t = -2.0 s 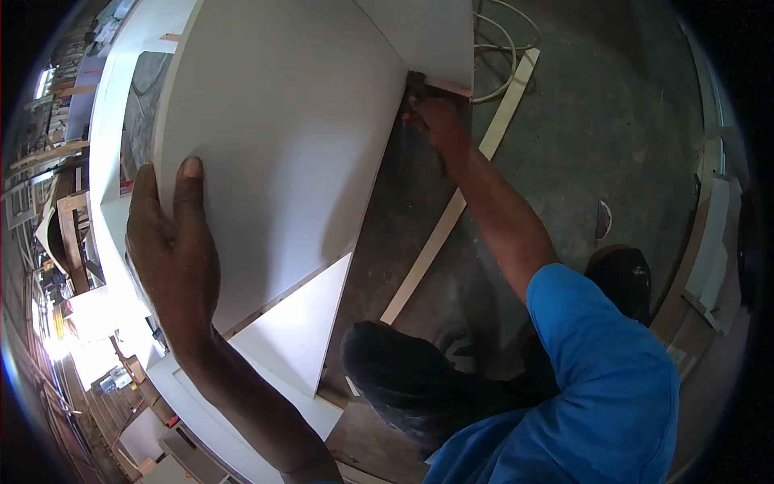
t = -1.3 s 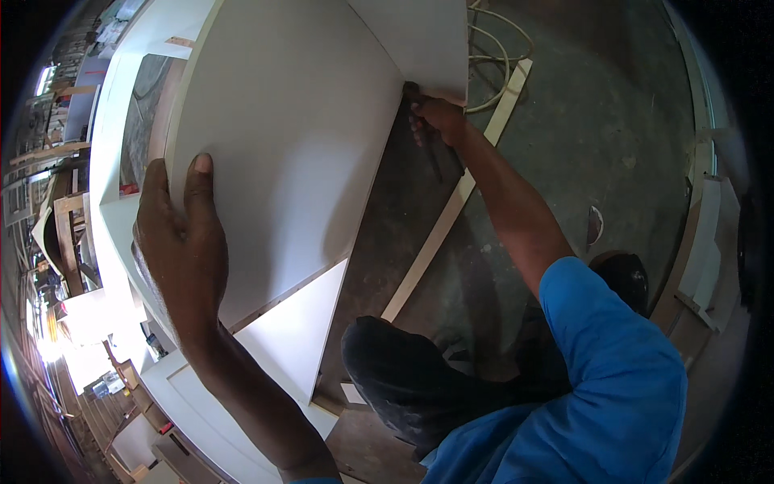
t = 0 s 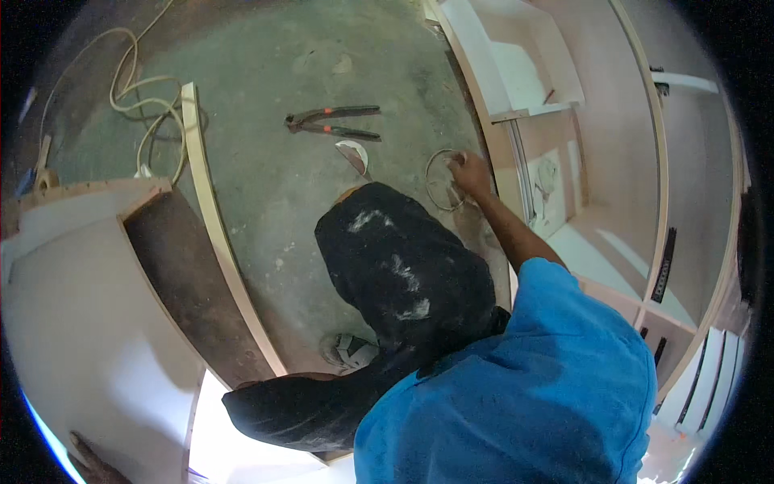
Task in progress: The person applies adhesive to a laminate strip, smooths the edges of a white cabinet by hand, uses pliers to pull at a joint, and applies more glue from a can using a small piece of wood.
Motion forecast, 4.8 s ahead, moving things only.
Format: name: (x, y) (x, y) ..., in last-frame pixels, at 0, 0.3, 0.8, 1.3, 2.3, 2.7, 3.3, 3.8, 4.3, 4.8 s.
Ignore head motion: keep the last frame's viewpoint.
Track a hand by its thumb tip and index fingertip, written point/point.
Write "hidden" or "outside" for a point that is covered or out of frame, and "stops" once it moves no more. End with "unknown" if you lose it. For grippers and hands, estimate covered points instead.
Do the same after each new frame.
small piece of sandpaper: (353, 156) (353, 156) (216, 179) (140, 206) (123, 214) (121, 212) (115, 221) (121, 215) (140, 192) (139, 197)
right hand: (446, 158)/(453, 151) (378, 166)/(397, 153) (244, 166)/(225, 159) (174, 187)/(148, 189) (156, 198)/(138, 199) (156, 198)/(139, 197) (141, 215)/(125, 207) (147, 207)/(132, 203) (165, 194)/(143, 190) (167, 194)/(146, 192)

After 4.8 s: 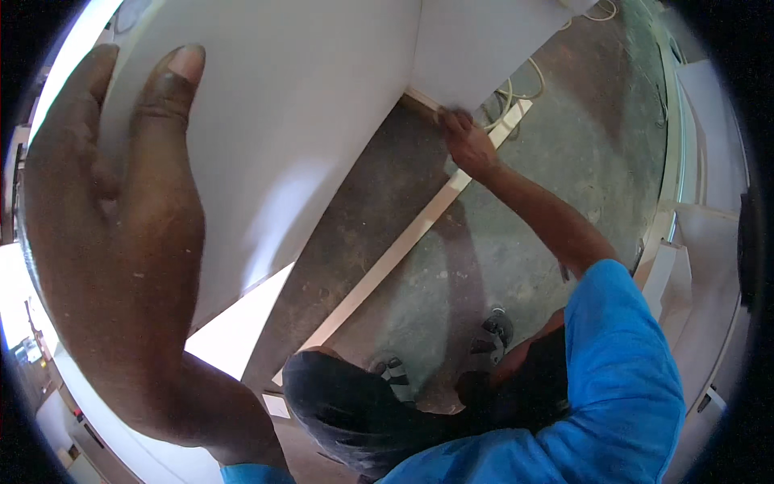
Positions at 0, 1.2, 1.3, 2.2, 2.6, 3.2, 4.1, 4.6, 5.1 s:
small piece of sandpaper: (452, 115) (417, 89) (417, 93) (450, 98) (558, 164) (439, 91) (446, 96) (727, 242) hidden
left hand: (178, 80)/(107, 70) (172, 68)/(104, 71) (166, 74)/(99, 76) (163, 80)/(90, 78) (180, 77)/(117, 82) (183, 74)/(112, 92) (174, 69)/(119, 97) (210, 100)/(168, 102) outside
right hand: (444, 136)/(439, 114) (426, 124)/(420, 106) (426, 126)/(419, 107) (425, 126)/(424, 109) (509, 174)/(503, 156) (426, 128)/(418, 111) (414, 126)/(414, 112) (590, 263)/(589, 259) (628, 375)/(636, 368)

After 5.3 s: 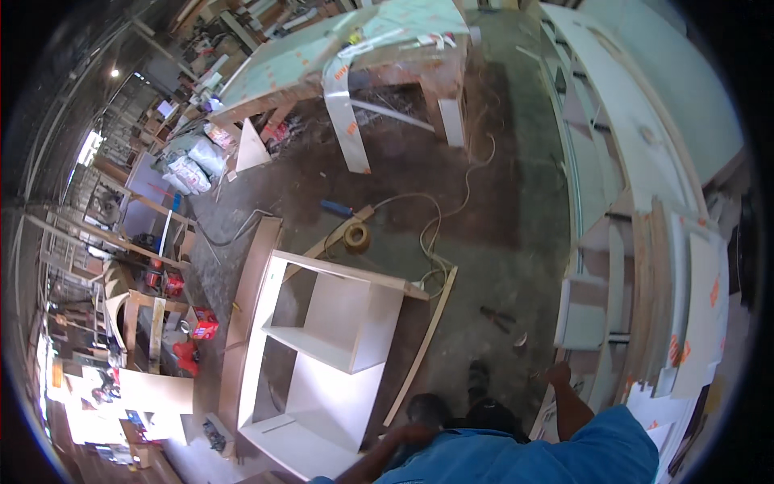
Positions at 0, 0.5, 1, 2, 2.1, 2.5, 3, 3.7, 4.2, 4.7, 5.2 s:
left hand: (439, 422)/(430, 420) outside/(409, 357) (279, 148)/(306, 95) (306, 40)/(344, 22) (289, 48)/(335, 22) (220, 82)/(256, 41) (193, 117)/(212, 100) (187, 97)/(195, 85) (247, 166)/(246, 170) (250, 205)/(255, 209) (218, 178)/(217, 182)
right hand: (545, 369)/(548, 370) (548, 359)/(554, 359) (573, 314)/(575, 303) (511, 142)/(511, 141) (500, 142)/(501, 143) (454, 150)/(451, 149) (415, 134)/(418, 136) (351, 134)/(353, 133) (291, 115)/(292, 116) (240, 116)/(242, 118) (211, 101)/(212, 104)

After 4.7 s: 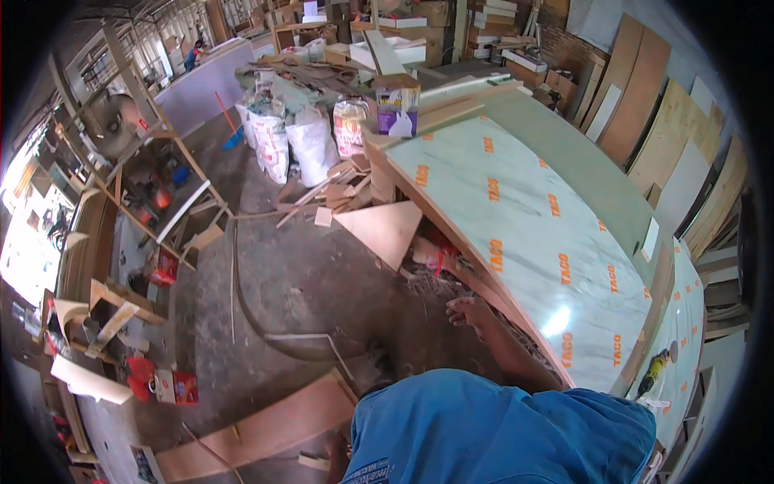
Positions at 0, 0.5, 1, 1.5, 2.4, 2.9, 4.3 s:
purple metal glue can: (397, 110) (397, 110) (397, 110) (397, 110) (404, 108) (409, 111) (498, 361)
brown glue-stained spreader board: (397, 82) (397, 82) (397, 82) (402, 80) (469, 201) (460, 237) (438, 425)
left hand: (341, 430)/(343, 438) (303, 304)/(297, 302) (308, 308)/(303, 314) (337, 169)/(333, 171) (396, 111)/(391, 93) (405, 99)/(403, 86) (490, 338)/(542, 361)
right hand: (451, 303)/(447, 306) (414, 162)/(407, 166) (403, 91)/(397, 97) (409, 75)/(403, 76) (476, 206)/(484, 207) (465, 244)/(468, 246) (439, 447)/(444, 441)

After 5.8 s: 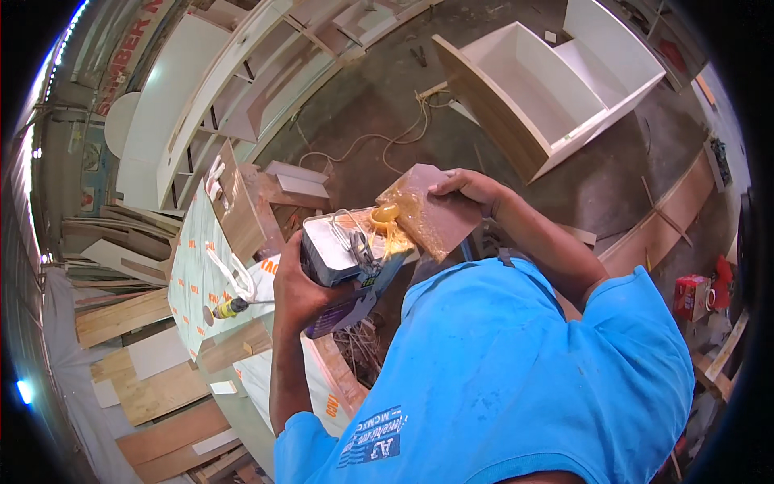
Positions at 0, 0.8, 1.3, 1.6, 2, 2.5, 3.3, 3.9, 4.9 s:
purple metal glue can: (354, 260) (305, 106) (250, 59) (272, 28) outside outside outside outside (536, 0)
brown glue-stained spreader board: (429, 211) (367, 100) (311, 52) outside outside outside outside outside (565, 26)
left hand: (353, 286)/(313, 233) (310, 126)/(281, 105) (250, 59)/(232, 62) (264, 31)/(250, 30) outside outside outside outside outside
right hand: (431, 194)/(425, 198) (369, 83)/(360, 93) (315, 38)/(312, 47) outside outside outside outside outside (569, 25)/(571, 30)

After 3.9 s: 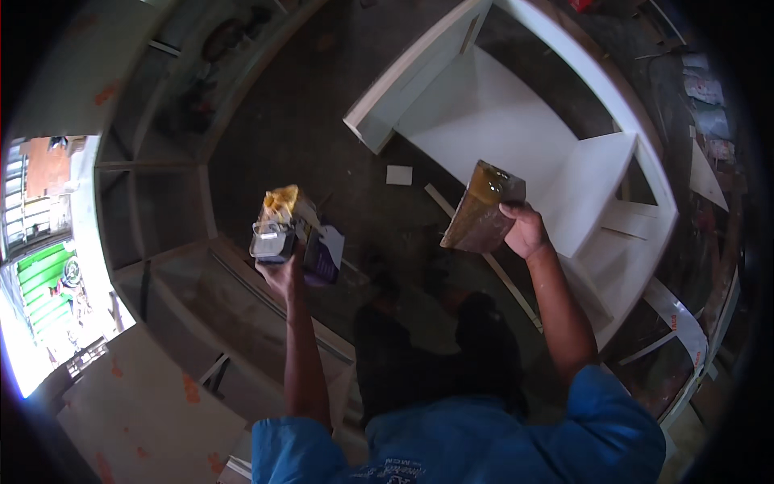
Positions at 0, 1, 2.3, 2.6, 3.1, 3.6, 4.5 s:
purple metal glue can: (296, 237) (306, 203) (329, 199) stops
brown glue-stained spreader board: (484, 207) (416, 150) (364, 177) (364, 176) (333, 178) (295, 184) (300, 179)
left hand: (300, 242)/(264, 248) (308, 213)/(286, 216) (356, 189)/(360, 186) (358, 188)/(362, 186) (326, 190)/(324, 186) (296, 193)/(293, 192) (298, 194)/(296, 191)
right hand: (507, 203)/(493, 189) (420, 142)/(416, 138) (378, 177)/(370, 153) (378, 184)/(370, 161) (408, 159)/(393, 153) (419, 152)/(410, 141) (410, 158)/(407, 132)

